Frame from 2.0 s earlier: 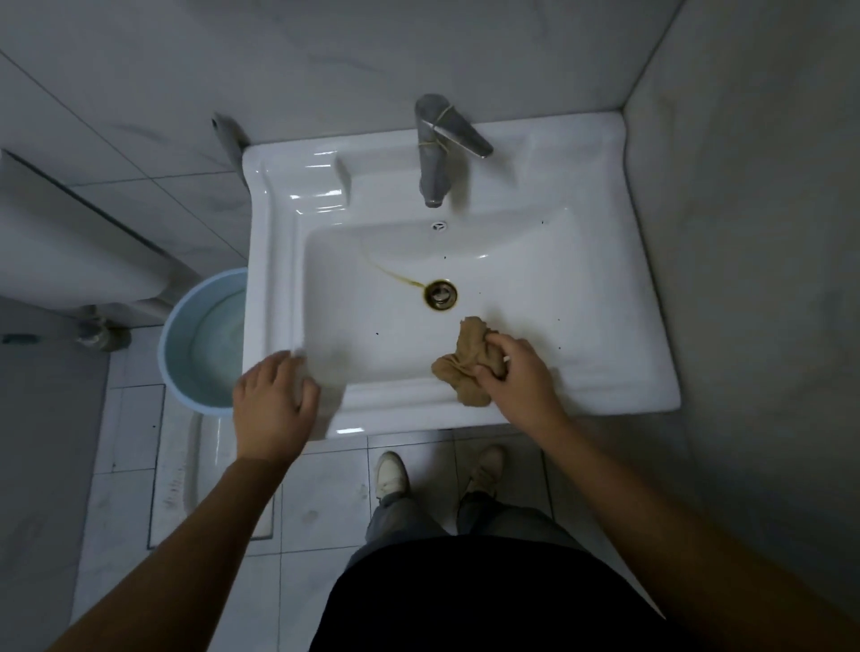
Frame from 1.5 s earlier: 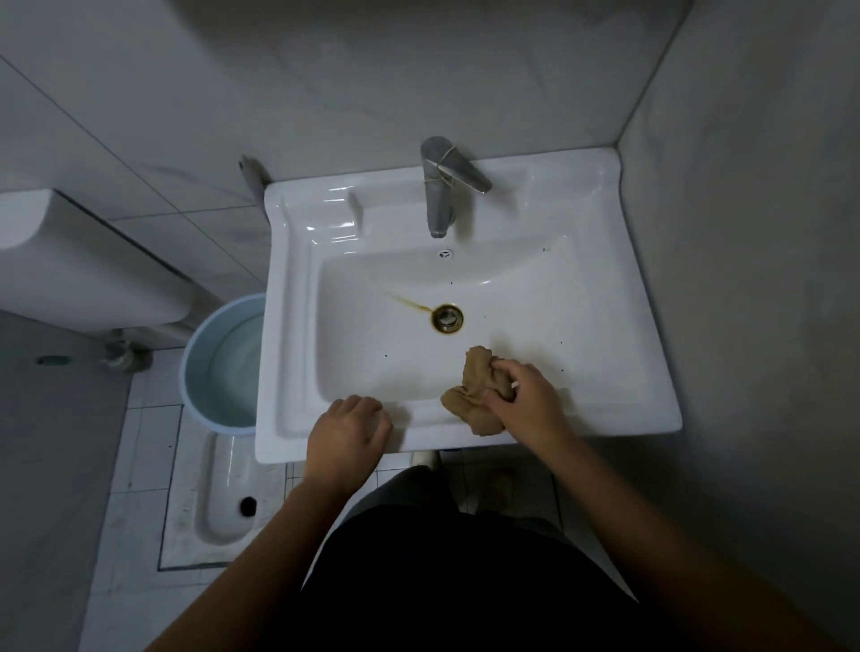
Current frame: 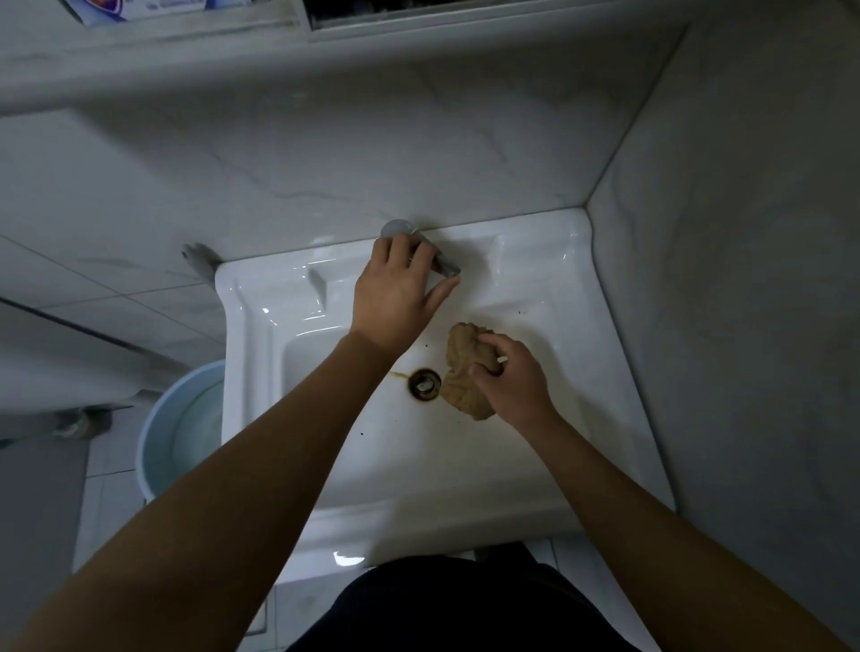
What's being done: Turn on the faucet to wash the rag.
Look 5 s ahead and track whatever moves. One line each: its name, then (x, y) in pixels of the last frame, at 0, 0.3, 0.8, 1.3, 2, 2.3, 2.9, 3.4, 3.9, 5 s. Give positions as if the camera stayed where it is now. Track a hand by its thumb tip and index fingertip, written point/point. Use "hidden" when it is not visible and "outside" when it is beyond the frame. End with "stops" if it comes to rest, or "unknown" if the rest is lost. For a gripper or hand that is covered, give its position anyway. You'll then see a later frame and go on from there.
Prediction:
brown rag: (465, 371) (469, 379) (451, 391) (418, 396) (412, 378) (410, 387) (420, 380) (409, 368) (415, 382) (417, 376)
left hand: (451, 276)/(425, 259) (441, 261)/(418, 243) (355, 327)/(357, 328) (406, 378)/(405, 379) (395, 362)/(406, 376) (391, 364)/(393, 366) (398, 368)/(412, 358) (347, 367)/(353, 357) (375, 383)/(385, 384) (392, 352)/(409, 352)
right hand: (474, 366)/(477, 335) (479, 374)/(482, 344) (457, 386)/(468, 357) (414, 382)/(421, 378) (418, 351)/(412, 361) (417, 364)/(415, 363) (421, 350)/(421, 353) (467, 345)/(462, 346) (468, 338)/(460, 339) (417, 348)/(406, 356)

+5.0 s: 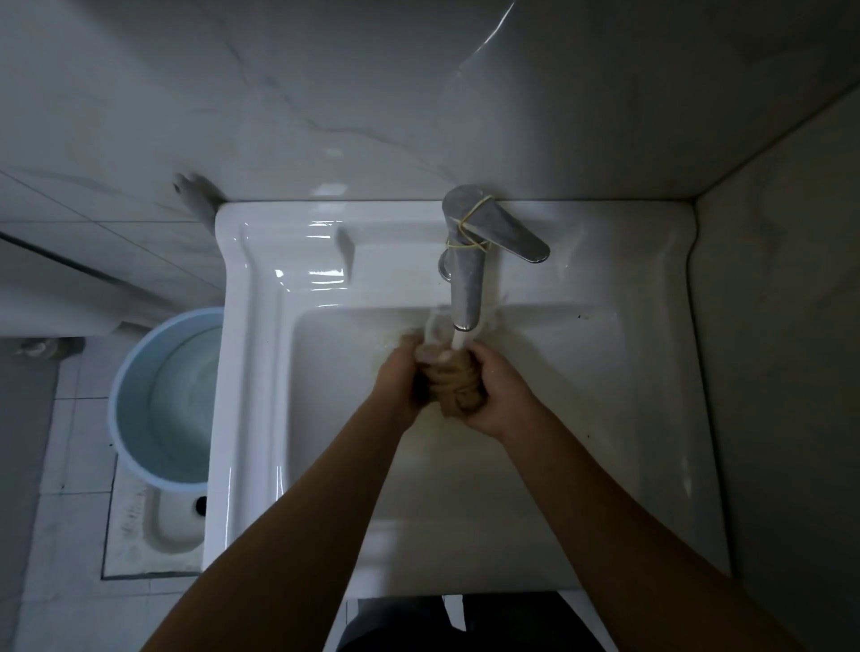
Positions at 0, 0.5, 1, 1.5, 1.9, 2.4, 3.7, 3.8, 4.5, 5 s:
brown rag: (453, 379) (449, 394) (452, 386) (444, 382) (449, 393) (454, 373) (451, 368) (459, 373) (454, 378) (450, 360)
left hand: (425, 343)/(444, 346) (434, 347)/(437, 353) (434, 334)/(453, 353) (442, 336)/(449, 356) (449, 344)/(456, 366) (412, 353)/(411, 353) (435, 324)/(455, 339) (436, 326)/(451, 342) (432, 335)/(447, 350) (435, 322)/(451, 336)
right hand: (457, 345)/(446, 357) (457, 347)/(446, 358) (464, 339)/(447, 349) (448, 365)/(430, 354) (445, 350)/(441, 359) (473, 353)/(453, 354) (489, 347)/(482, 354) (464, 348)/(455, 359) (464, 338)/(454, 356) (459, 344)/(449, 352)

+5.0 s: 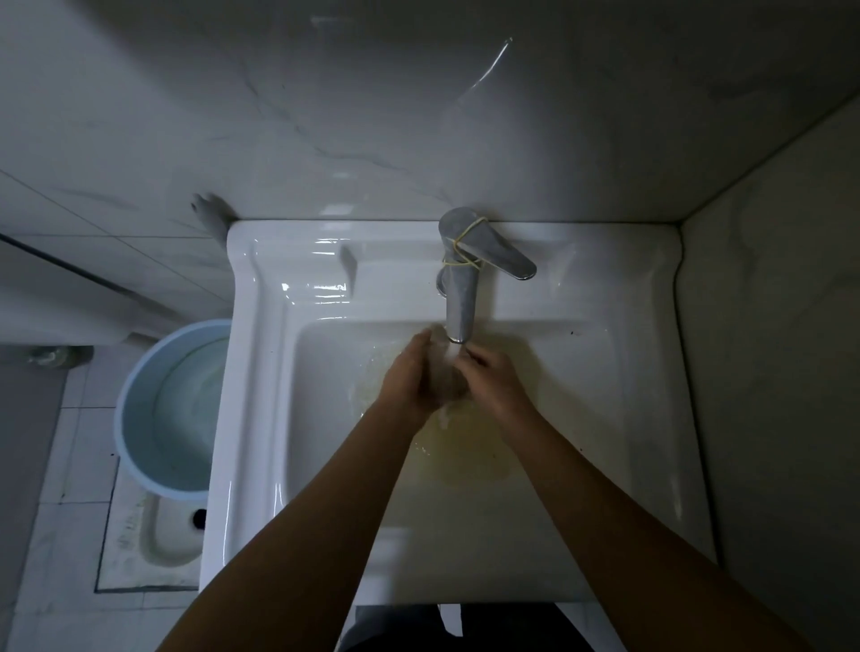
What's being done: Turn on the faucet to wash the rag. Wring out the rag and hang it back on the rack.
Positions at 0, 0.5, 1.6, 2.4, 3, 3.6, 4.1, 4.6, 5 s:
brown rag: (446, 372) (424, 389) (420, 427) (455, 434) (431, 460) (436, 442) (428, 428) (410, 434) (441, 428)
left hand: (432, 336)/(448, 350) (416, 372)/(426, 378) (409, 405)/(414, 401) (438, 431)/(450, 417) (440, 508)/(444, 488) (425, 454)/(421, 428) (415, 422)/(403, 400) (412, 478)/(406, 485) (440, 434)/(422, 429)
right hand: (454, 356)/(445, 364) (520, 290)/(504, 298) (504, 368)/(490, 381) (481, 431)/(471, 401) (465, 501)/(422, 437) (442, 467)/(462, 480) (430, 449)/(426, 440) (428, 440)/(410, 411) (443, 455)/(468, 453)

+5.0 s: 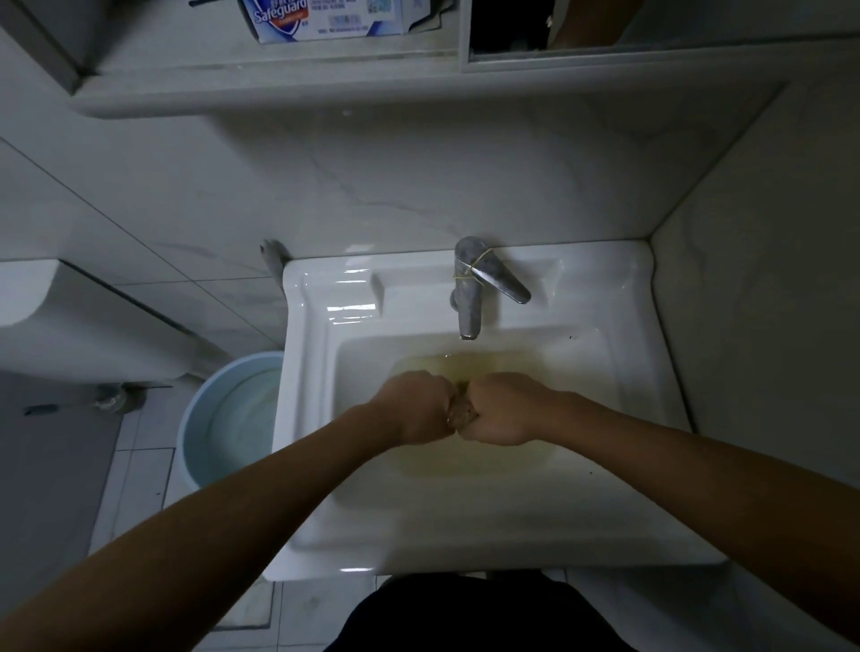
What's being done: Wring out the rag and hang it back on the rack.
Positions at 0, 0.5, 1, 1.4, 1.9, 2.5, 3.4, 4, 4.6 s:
brown rag: (460, 409) (452, 388) (445, 393) (447, 382) (471, 372) (511, 454) (542, 554) outside outside
left hand: (460, 414)/(445, 413) (461, 369)/(435, 378) (427, 408)/(419, 393) (396, 364)/(422, 363) (364, 376)/(380, 375) (398, 417)/(406, 425) outside outside outside
right hand: (463, 428)/(483, 428) (447, 419)/(470, 419) (458, 393)/(462, 391) (492, 390)/(492, 391) (553, 339)/(536, 344) (511, 379)/(512, 395) (552, 550)/(570, 574) outside outside

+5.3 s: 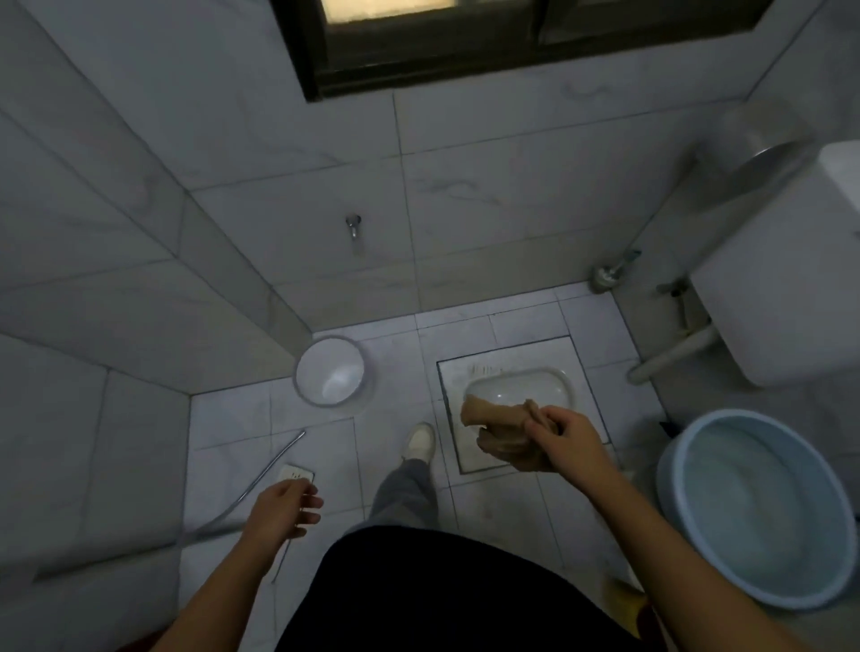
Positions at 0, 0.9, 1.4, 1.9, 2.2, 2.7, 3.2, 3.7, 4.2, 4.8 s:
brown rag: (508, 433) (618, 329) (670, 323) (722, 268) outside outside outside hidden hidden hidden
left hand: (305, 489)/(316, 499) (448, 264)/(446, 277) (567, 203)/(566, 210) (655, 173)/(649, 183) (852, 65)/(845, 78) outside unknown
right hand: (526, 422)/(530, 439) (638, 325)/(632, 344) (689, 322)/(678, 322) (771, 264)/(756, 273) outside outside unknown

